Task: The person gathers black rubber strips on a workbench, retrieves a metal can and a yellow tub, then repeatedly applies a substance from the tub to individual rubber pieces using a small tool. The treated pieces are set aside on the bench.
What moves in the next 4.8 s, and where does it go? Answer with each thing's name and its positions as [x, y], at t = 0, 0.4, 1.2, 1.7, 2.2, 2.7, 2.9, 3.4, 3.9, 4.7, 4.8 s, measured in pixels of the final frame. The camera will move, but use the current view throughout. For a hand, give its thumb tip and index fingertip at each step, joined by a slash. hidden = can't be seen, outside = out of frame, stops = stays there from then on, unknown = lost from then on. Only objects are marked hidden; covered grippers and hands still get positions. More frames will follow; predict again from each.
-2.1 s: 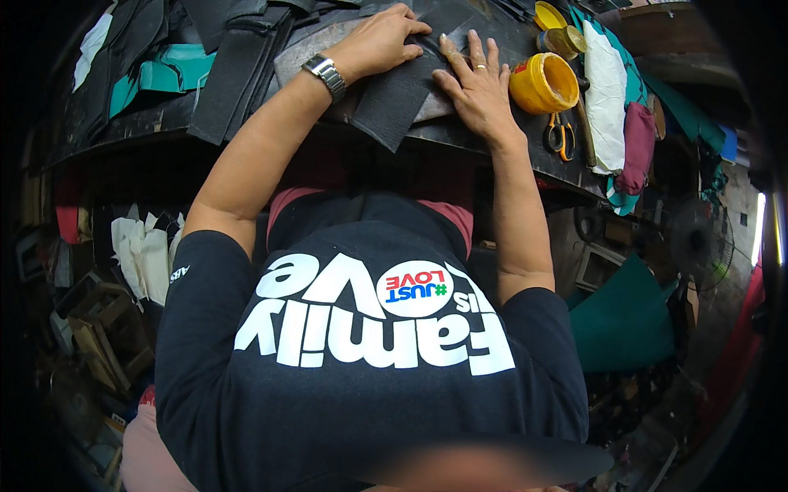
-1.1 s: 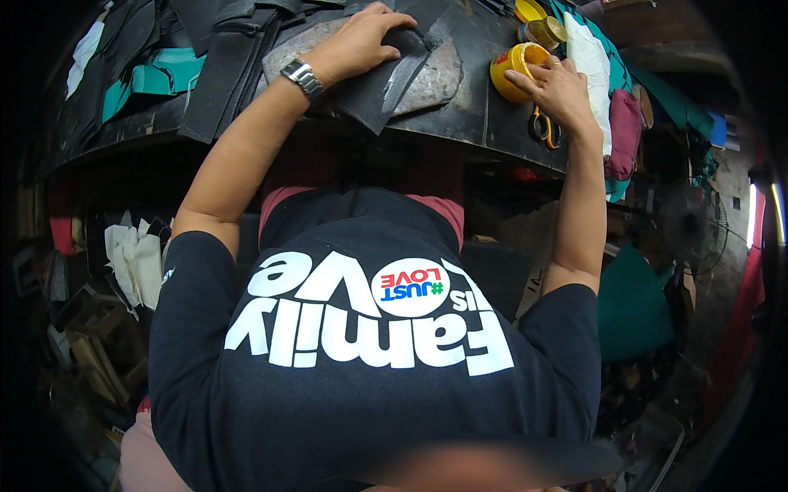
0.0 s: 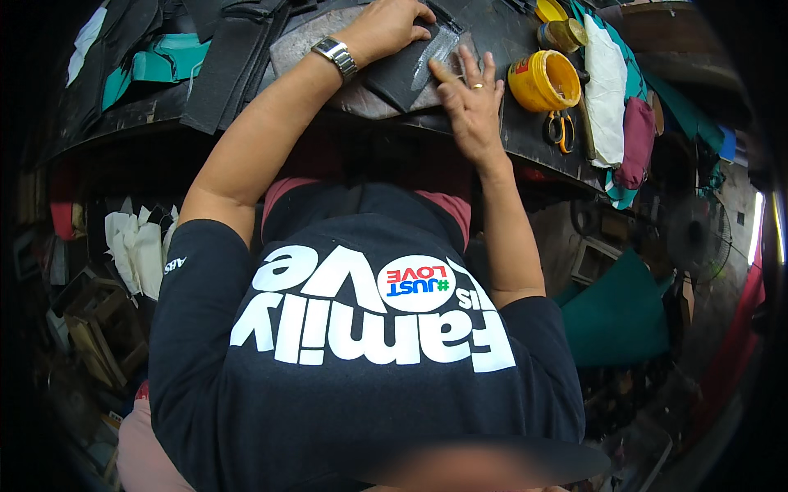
black rubber strip: [412, 59] [415, 58] [428, 54] [425, 57] [426, 58] [434, 46] [437, 30] outside outside [204, 0] [204, 0]
left hand: [425, 34]/[427, 20] [429, 36]/[426, 16] [428, 53]/[427, 12] [427, 52]/[428, 12] [427, 53]/[427, 11] [420, 44]/[427, 9] [435, 40]/[450, 14] unknown
right hand: [435, 93]/[431, 66] [439, 143]/[437, 119] [530, 108]/[527, 138] [439, 87]/[443, 51] [393, 140]/[440, 89] [371, 124]/[386, 65] [387, 132]/[402, 66] [439, 99]/[480, 48] [435, 98]/[467, 48] [522, 94]/[552, 80] [525, 89]/[558, 81]

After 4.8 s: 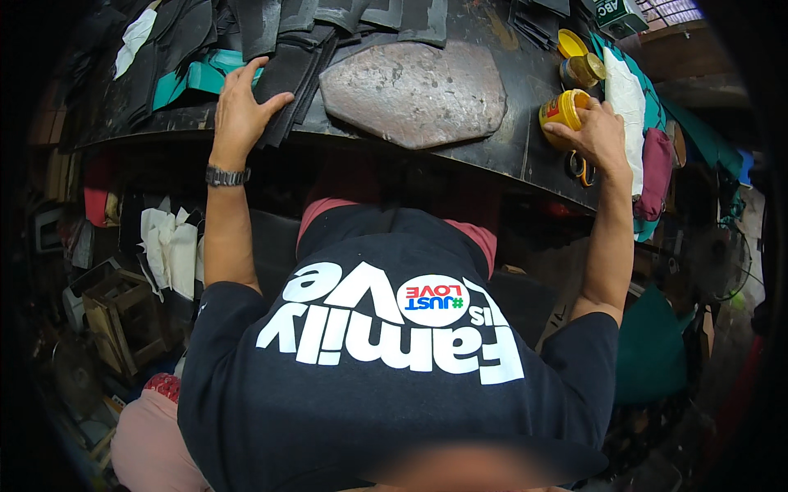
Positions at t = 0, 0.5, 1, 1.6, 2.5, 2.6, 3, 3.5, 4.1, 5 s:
black rubber strip: [286, 74] [286, 74] [286, 74] [286, 74] [286, 74] [286, 74] [285, 79] [325, 107] [417, 116] [417, 116]
left hand: [290, 89]/[268, 53] [485, 152]/[483, 98] [477, 101]/[480, 89] [441, 174]/[418, 161] [299, 71]/[266, 52] [301, 76]/[260, 58] [284, 73]/[260, 59] [305, 78]/[328, 29] [350, 92]/[347, 39] [294, 216]/[311, 185]
right hand: [549, 125]/[579, 115] [563, 149]/[580, 176] [595, 112]/[584, 105] [528, 103]/[531, 80] [456, 68]/[487, 39] [455, 69]/[487, 39] [454, 70]/[487, 39] [510, 78]/[542, 62] [472, 103]/[507, 63] [485, 91]/[543, 58]

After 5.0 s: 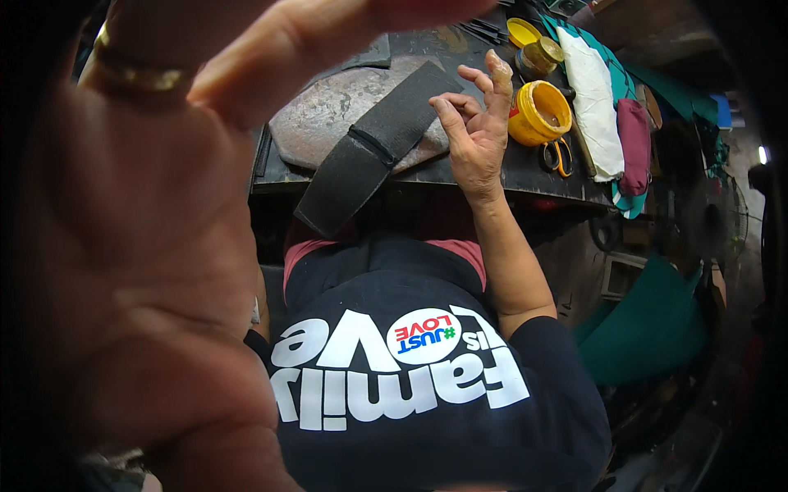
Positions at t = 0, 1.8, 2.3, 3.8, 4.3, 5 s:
black rubber strip: [376, 143] [376, 143] [388, 140] [391, 139] stops
left hand: [267, 274]/[278, 239] [148, 92]/[135, 39] [395, 144]/[403, 103] [384, 124]/[399, 89] [385, 124]/[401, 90] [383, 137]/[386, 117]
right hand: [437, 104]/[491, 54] [420, 104]/[454, 60] [437, 93]/[427, 83] [429, 109]/[433, 80] [426, 126]/[426, 91] [515, 117]/[541, 109]

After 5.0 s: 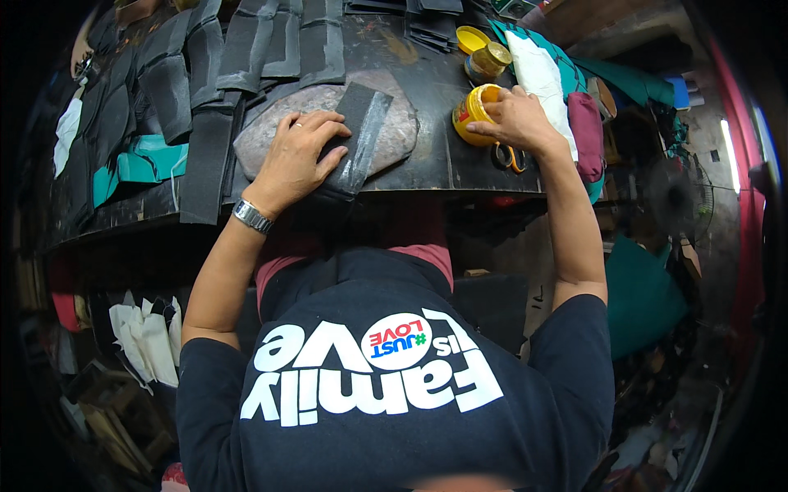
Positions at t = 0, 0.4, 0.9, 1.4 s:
right hand: [467, 121]/[491, 110] [489, 99]/[524, 124] [371, 116]/[385, 94] [332, 116]/[351, 82]

